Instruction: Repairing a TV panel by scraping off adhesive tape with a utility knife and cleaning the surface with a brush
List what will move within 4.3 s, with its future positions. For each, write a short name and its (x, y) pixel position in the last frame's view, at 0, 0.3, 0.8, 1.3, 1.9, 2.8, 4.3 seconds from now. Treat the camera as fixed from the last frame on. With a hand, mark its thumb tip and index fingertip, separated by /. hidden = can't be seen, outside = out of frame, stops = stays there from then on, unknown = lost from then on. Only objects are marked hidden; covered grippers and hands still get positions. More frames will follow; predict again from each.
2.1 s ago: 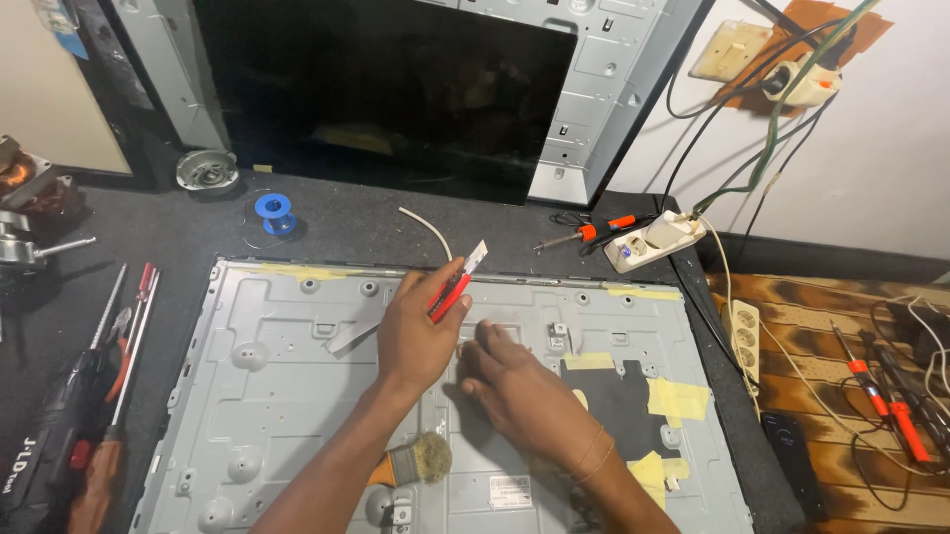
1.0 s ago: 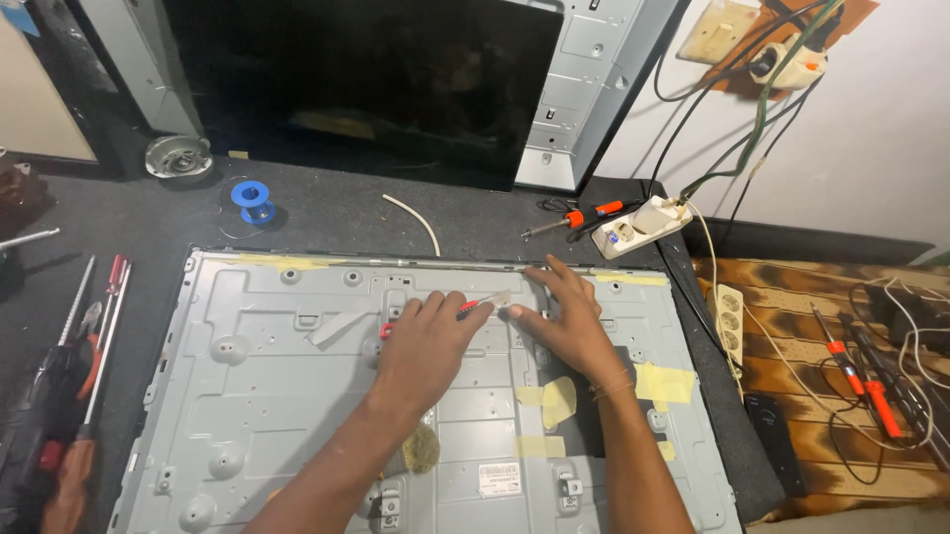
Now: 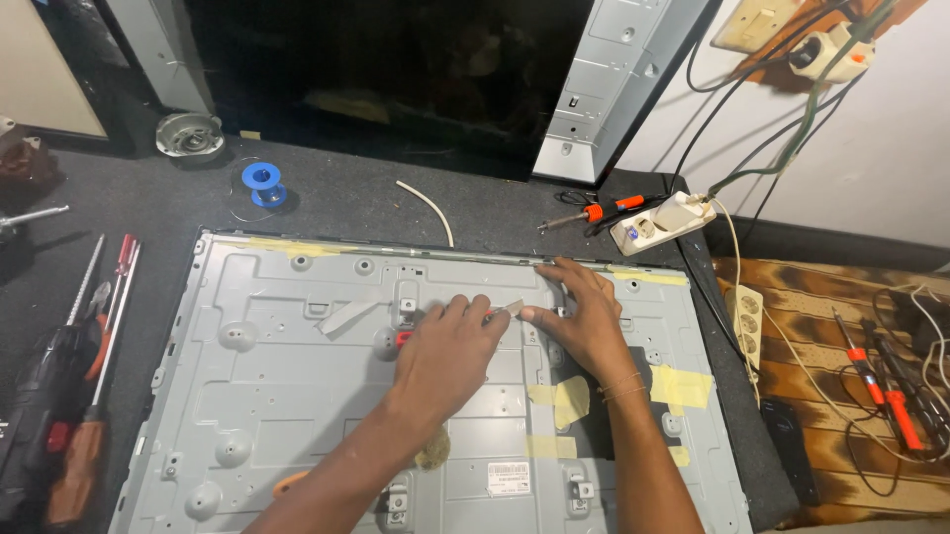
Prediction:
red utility knife: (457, 323) (458, 322) (459, 322) (458, 325) (460, 326) (460, 329) (463, 305)
left hand: (482, 336)/(496, 325) (483, 340)/(500, 318) (485, 336)/(499, 314) (486, 331)/(498, 317) (489, 333)/(500, 318) (491, 338)/(496, 327) (481, 303)/(494, 287)
right hand: (519, 312)/(539, 270) (523, 311)/(538, 271) (521, 309)/(540, 271) (519, 310)/(539, 271) (522, 308)/(541, 269) (519, 307)/(540, 272) (548, 273)/(548, 262)

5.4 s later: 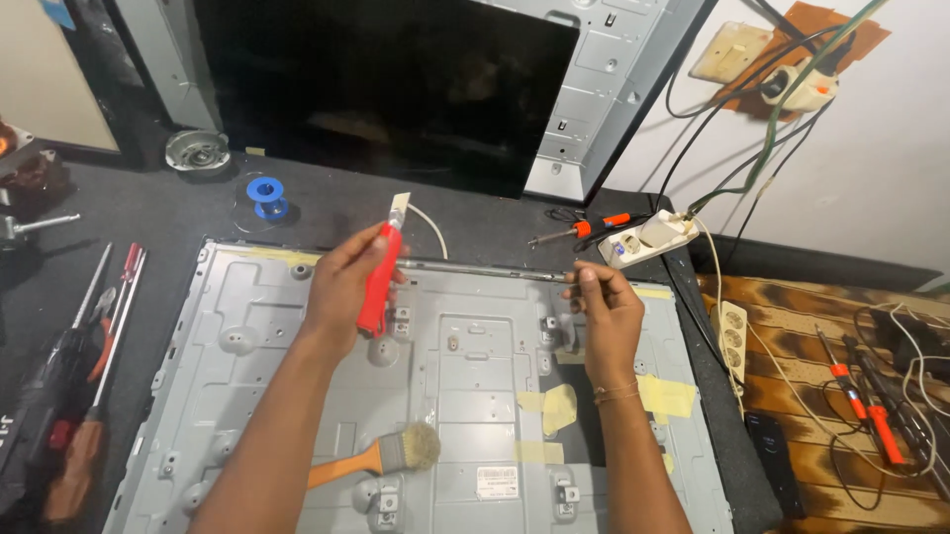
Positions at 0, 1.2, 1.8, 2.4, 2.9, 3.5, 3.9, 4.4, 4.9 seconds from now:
right hand: (585, 271)/(577, 267) (485, 314)/(479, 285) (475, 330)/(460, 332) (477, 326)/(462, 321) (465, 338)/(451, 337) (481, 338)/(466, 343) (500, 345)/(493, 356) (494, 358)/(483, 367) (492, 361)/(485, 373)

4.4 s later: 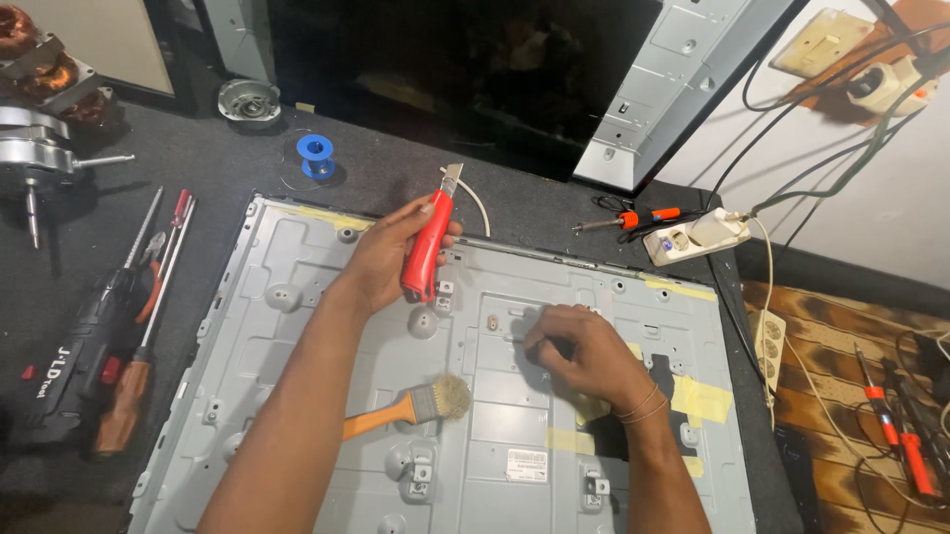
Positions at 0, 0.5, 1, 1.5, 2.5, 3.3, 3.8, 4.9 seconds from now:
right hand: (539, 345)/(526, 353) (536, 348)/(527, 359) (548, 348)/(538, 347) (587, 405)/(577, 379) (565, 452)/(528, 394) outside/(555, 510) (543, 529)/(532, 481) (516, 499)/(473, 451)

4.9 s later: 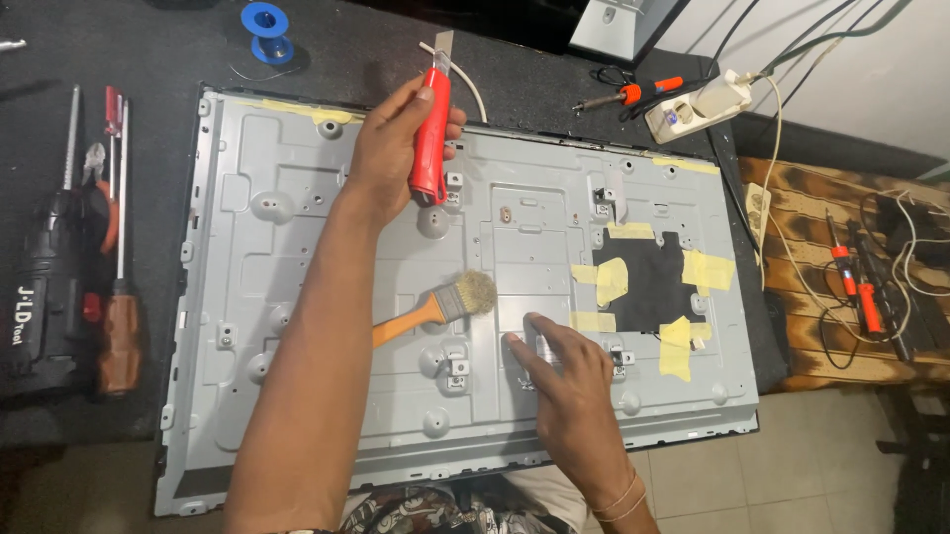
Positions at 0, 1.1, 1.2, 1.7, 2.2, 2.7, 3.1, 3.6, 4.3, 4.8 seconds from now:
right hand: (552, 380)/(510, 341) (524, 388)/(518, 358) (517, 392)/(513, 355) (502, 371)/(504, 371) (667, 425)/(655, 428) (509, 512)/(496, 509) (529, 493)/(542, 486) (636, 419)/(629, 402) (530, 398)/(532, 383) (507, 422)/(510, 415)

